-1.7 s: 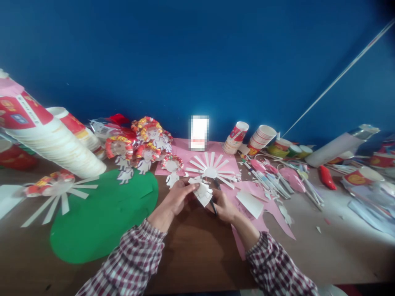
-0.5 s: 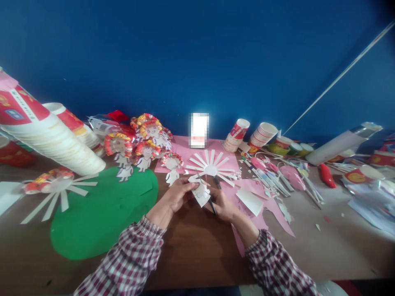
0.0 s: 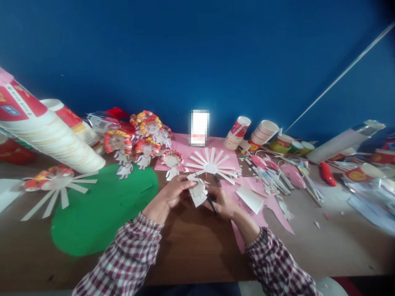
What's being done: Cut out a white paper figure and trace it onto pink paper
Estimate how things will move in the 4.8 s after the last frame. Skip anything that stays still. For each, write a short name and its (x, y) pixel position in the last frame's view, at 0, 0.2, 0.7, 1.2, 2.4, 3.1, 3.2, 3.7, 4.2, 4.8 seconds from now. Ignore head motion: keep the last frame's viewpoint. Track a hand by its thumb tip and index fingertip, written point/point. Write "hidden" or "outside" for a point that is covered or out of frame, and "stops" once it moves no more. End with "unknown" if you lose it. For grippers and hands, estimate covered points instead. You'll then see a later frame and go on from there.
white paper figure cutout: (198, 194) (196, 194) (196, 193) (196, 194) (205, 188) (206, 182) (206, 181) (199, 179) (197, 179) (195, 178)
black-handled scissors: (210, 201) (208, 199) (207, 199) (207, 198) (213, 199) (210, 196) (209, 196) (207, 190) stops
right hand: (200, 204)/(197, 198) (199, 204)/(200, 202) (199, 204)/(199, 202) (199, 203)/(199, 202) (201, 197)/(200, 196) (201, 195)/(201, 196) (201, 195)/(202, 196) (203, 194)/(206, 195) (204, 194)/(207, 195) (207, 195)/(206, 193)

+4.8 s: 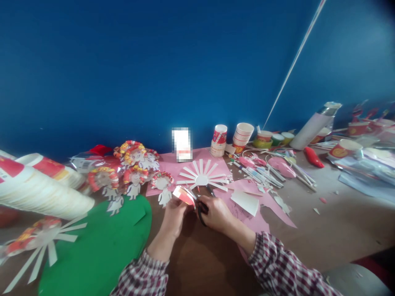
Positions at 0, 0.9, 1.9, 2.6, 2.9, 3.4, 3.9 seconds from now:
white paper figure cutout: (184, 196) (183, 197) (183, 197) (183, 196) (185, 194) (194, 192) (200, 199)
black-handled scissors: (197, 205) (198, 205) (198, 205) (199, 205) (199, 205) (210, 190) (213, 191)
right hand: (201, 210)/(200, 208) (202, 209)/(200, 208) (201, 209)/(202, 210) (201, 209)/(201, 211) (199, 208)/(198, 211) (202, 194)/(201, 190) (204, 196)/(206, 189)

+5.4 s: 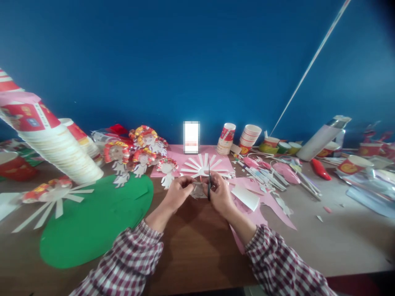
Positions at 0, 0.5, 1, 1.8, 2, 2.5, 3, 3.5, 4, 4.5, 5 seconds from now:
white paper figure cutout: (198, 189) (200, 189) (198, 191) (189, 185) (187, 181) (183, 177) (187, 181) (187, 182) (188, 182) stops
black-handled scissors: (209, 181) (215, 179) (212, 180) (208, 183) (201, 191) (192, 197) (195, 195) (196, 196) (197, 193) stops
left hand: (196, 184)/(197, 183) (199, 183)/(200, 181) (197, 183)/(197, 182) (189, 176)/(189, 178) (185, 174)/(184, 175) (180, 171)/(179, 171) (185, 174)/(184, 175) (185, 176)/(184, 178) (187, 175)/(187, 179) (189, 177)/(190, 181) (190, 178)/(191, 181)
right hand: (204, 185)/(204, 175) (206, 182)/(209, 173) (203, 183)/(206, 175) (198, 185)/(201, 179) (193, 192)/(193, 192) (185, 200)/(188, 206) (187, 196)/(189, 203) (188, 195)/(191, 202) (189, 194)/(191, 200) stops

